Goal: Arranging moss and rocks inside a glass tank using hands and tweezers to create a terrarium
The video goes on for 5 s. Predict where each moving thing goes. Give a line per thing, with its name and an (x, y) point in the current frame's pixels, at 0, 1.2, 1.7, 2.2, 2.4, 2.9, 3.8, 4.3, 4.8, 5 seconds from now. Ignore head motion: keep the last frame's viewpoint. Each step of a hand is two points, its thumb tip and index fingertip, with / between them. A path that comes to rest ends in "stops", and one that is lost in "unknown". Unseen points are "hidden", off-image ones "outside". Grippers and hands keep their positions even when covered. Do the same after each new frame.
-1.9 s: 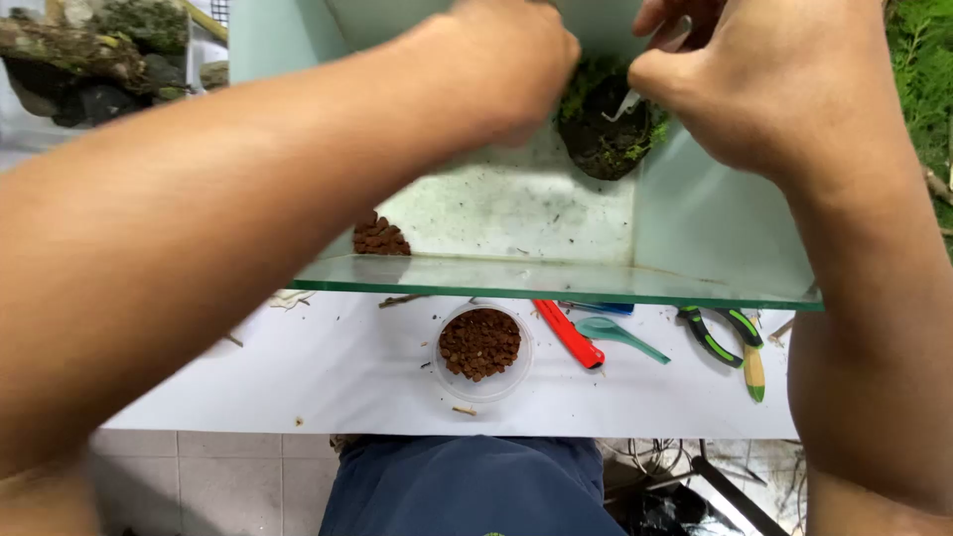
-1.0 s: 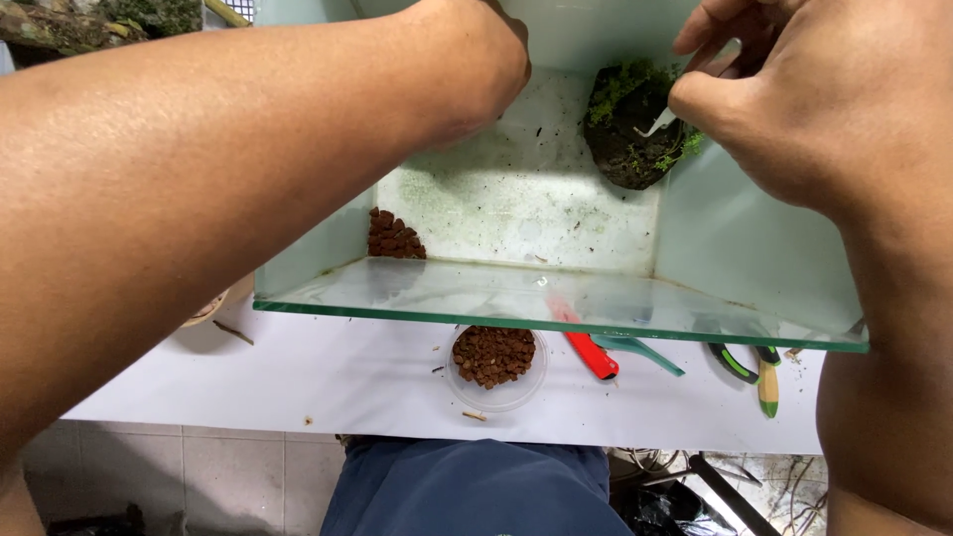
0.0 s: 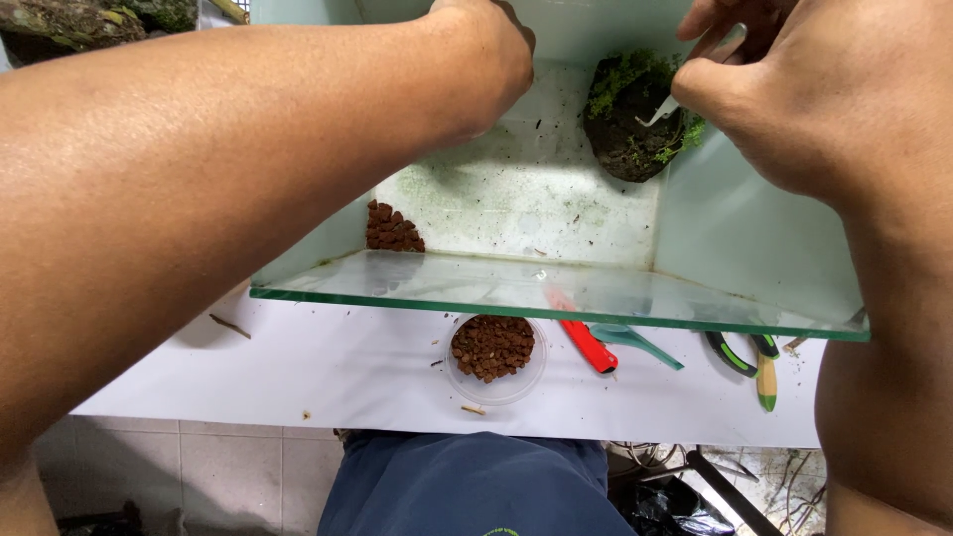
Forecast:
metal tweezers: (677, 97) (677, 97) (676, 96) (675, 89) (684, 81) (720, 53) (710, 55) (706, 57) stops
rough speckled gray rock: hidden hidden hidden hidden hidden (208, 164) outside (208, 226) (234, 228) (137, 224)
left hand: (453, 112)/(471, 100) (457, 112)/(470, 98) (442, 119)/(457, 95) (478, 129)/(486, 103) (475, 139)/(503, 105) (370, 31)/(391, 29) (151, 178)/(151, 198) (285, 176)/(291, 177) (299, 196)/(286, 194) (261, 186)/(265, 187)
right hand: (707, 77)/(694, 51) (703, 77)/(691, 53) (701, 75)/(690, 47) (708, 55)/(694, 32) (712, 43)/(704, 15) (742, 21)/outside (730, 23)/outside (725, 24)/outside stops

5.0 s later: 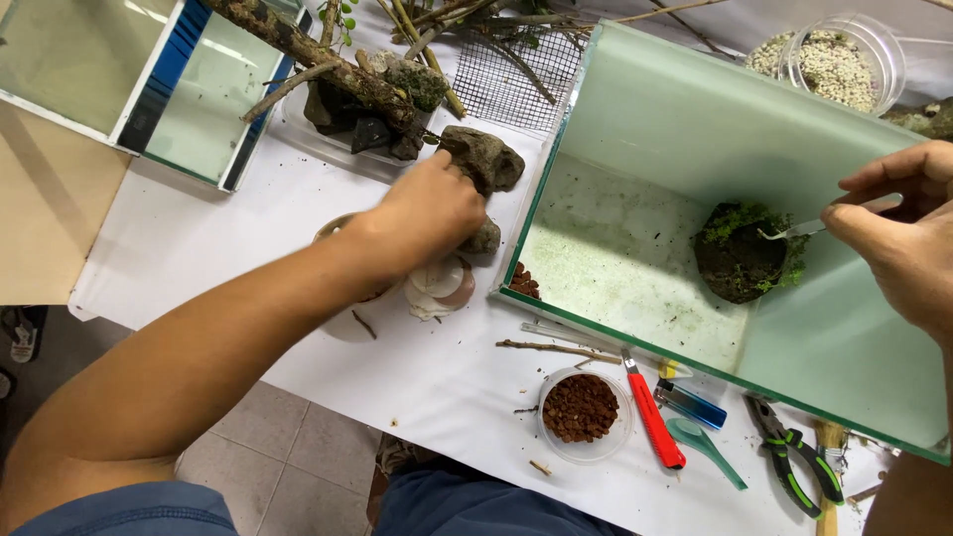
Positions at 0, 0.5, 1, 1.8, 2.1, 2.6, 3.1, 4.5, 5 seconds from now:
metal tweezers: (812, 226) (815, 225) (818, 223) (812, 208) (892, 227) (890, 274) (887, 337) hidden hidden
large smooth gray-brown rock: (482, 158) (482, 158) (490, 161) (502, 5) (699, 38) hidden (845, 232) (608, 172) (609, 179)
left hand: (451, 226)/(451, 227) (479, 203)/(459, 145) (488, 209)/(465, 150) (519, 46)/outside (707, 74)/outside (864, 240)/outside (773, 206)/(910, 115) (557, 168)/(668, 50) (559, 168)/(665, 66)
right hand: (832, 209)/(853, 182) (830, 205)/(853, 183) (831, 203)/(850, 182) (827, 190)/(838, 183) outside (899, 334)/(902, 86) (765, 231)/(726, 198) (595, 203)/(590, 163) (593, 215)/(583, 169)

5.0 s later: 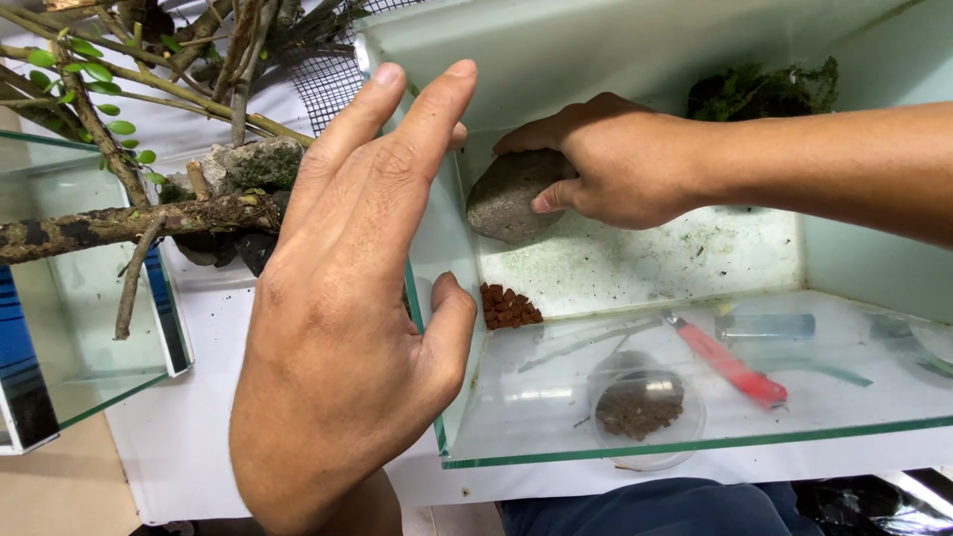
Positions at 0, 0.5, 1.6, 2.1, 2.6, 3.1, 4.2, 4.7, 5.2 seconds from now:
metal tweezers: hidden hidden hidden hidden (658, 205) (663, 202) hidden (688, 228) (652, 237)
large smooth gray-brown rock: (517, 195) (516, 188) (518, 188) (519, 188) (522, 201) (515, 186) (506, 176) (524, 179) (522, 185)
left hand: (415, 290)/(456, 85) (422, 294)/(459, 86) (428, 288)/(475, 101) (433, 287)/(479, 104) (437, 292)/(487, 103) (433, 291)/(484, 111) (422, 284)/(482, 124) (424, 284)/(485, 131) (413, 286)/(474, 127)
right hand: (536, 208)/(498, 152) (533, 205)/(499, 144) (535, 204)/(504, 145) (536, 214)/(512, 136) (522, 197)/(535, 178) (512, 156)/(534, 173) (505, 210)/(536, 173) (524, 187)/(576, 175) (527, 171)/(530, 150)

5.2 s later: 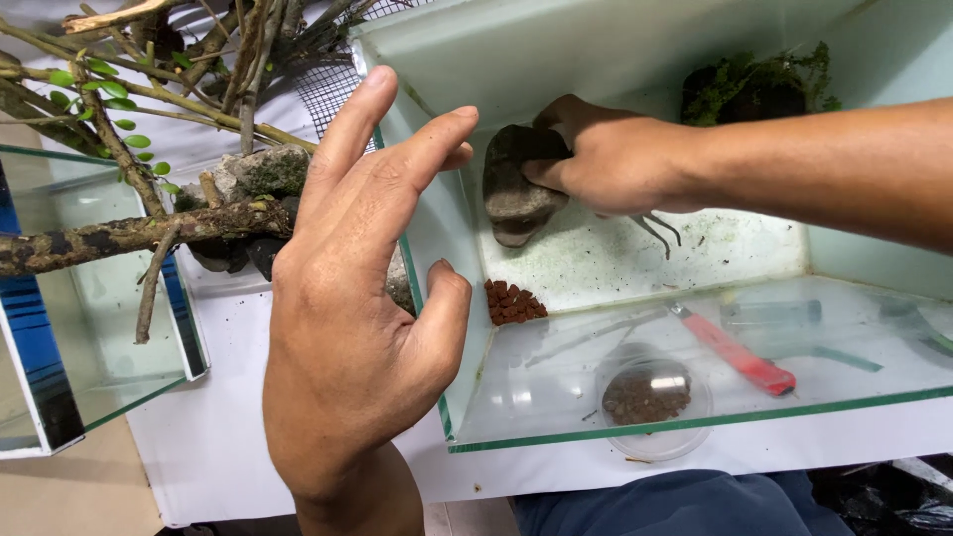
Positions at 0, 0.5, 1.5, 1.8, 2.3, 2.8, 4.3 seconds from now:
metal tweezers: (652, 228) (690, 202) hidden hidden hidden hidden hidden
large smooth gray-brown rock: (523, 182) (515, 189) (513, 191) (508, 189) stops
right hand: (527, 167)/(530, 148) (524, 206)/(481, 136) (539, 239)/(493, 130) (533, 233)/(497, 133) (528, 231)/(501, 138) (523, 228)/(484, 142) (544, 200)/(486, 154)

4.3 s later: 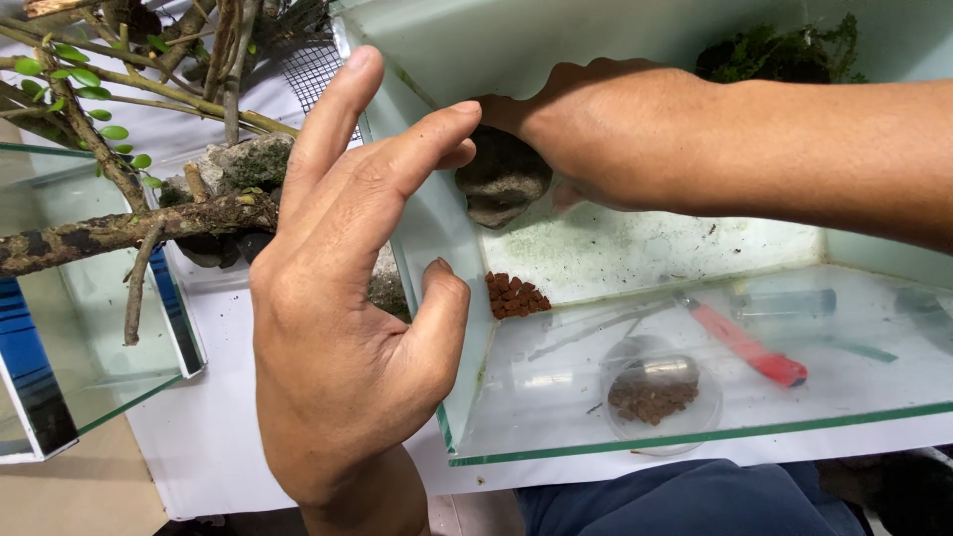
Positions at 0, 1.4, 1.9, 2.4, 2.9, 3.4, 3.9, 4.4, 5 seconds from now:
metal tweezers: hidden hidden hidden hidden hidden hidden hidden (712, 19) (729, 45)
large smooth gray-brown rock: (502, 174) (510, 132) (547, 160) (553, 163) (555, 170) (558, 168) (553, 157) (529, 146) (530, 149)
small pale pebble: hidden hidden hidden hidden outside outside (923, 167) hidden hidden
left hand: (413, 270)/(468, 118) (490, 301)/(517, 224) (512, 225)/(511, 220) (475, 224)/(472, 247) (477, 224)/(474, 253) (481, 227)/(477, 253) (488, 203)/(483, 232) (509, 211)/(505, 225) (494, 217)/(498, 233)
right hand: (545, 189)/(483, 140) (562, 176)/(569, 163) (686, 144)/(617, 204) outside outside outside outside (635, 163)/(648, 175) (645, 159)/(661, 179)

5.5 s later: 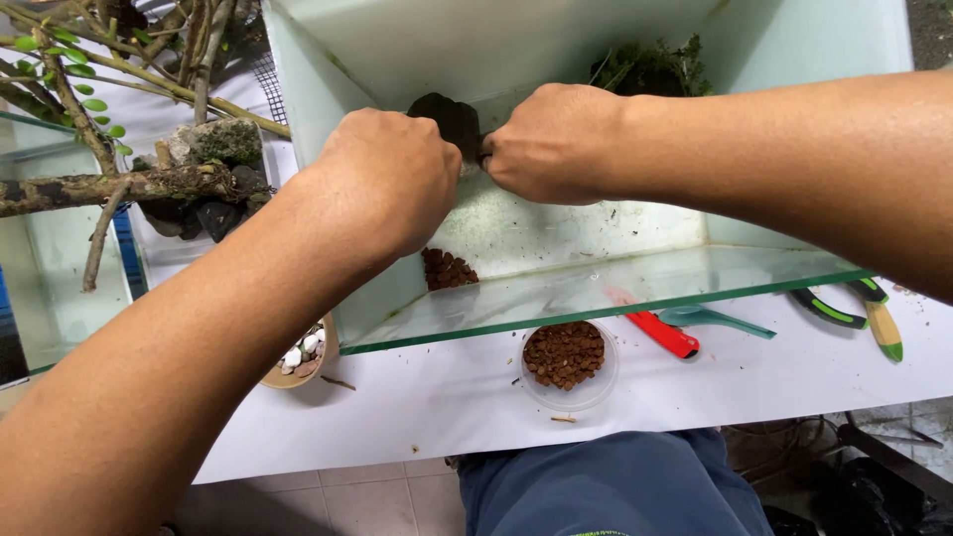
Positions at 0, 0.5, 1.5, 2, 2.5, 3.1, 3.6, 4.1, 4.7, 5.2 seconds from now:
metal tweezers: (608, 71) (618, 101) (611, 122) (614, 144) (611, 146) (605, 134) (606, 131) (607, 130) (607, 117) hidden
large smooth gray-brown rock: (447, 128) (451, 132) (445, 128) (448, 125) (446, 124) (461, 146) hidden hidden hidden hidden
left hand: (418, 174)/(422, 197) (415, 175)/(412, 187) (417, 193)/(476, 162) (417, 192)/(463, 168) (418, 200)/(462, 174) (433, 164)/(462, 142) (452, 176)/(464, 150) (458, 177)/(475, 145) (456, 163)/(467, 144) (429, 294)/(464, 241)
right hand: (526, 151)/(539, 169) (530, 169)/(526, 175) (528, 194)/(499, 186) (514, 203)/(494, 190) (518, 202)/(487, 187) (532, 202)/(510, 205) (539, 200)/(500, 195) (537, 201)/(505, 199) (535, 190)/(518, 197) (481, 166)/(462, 149)

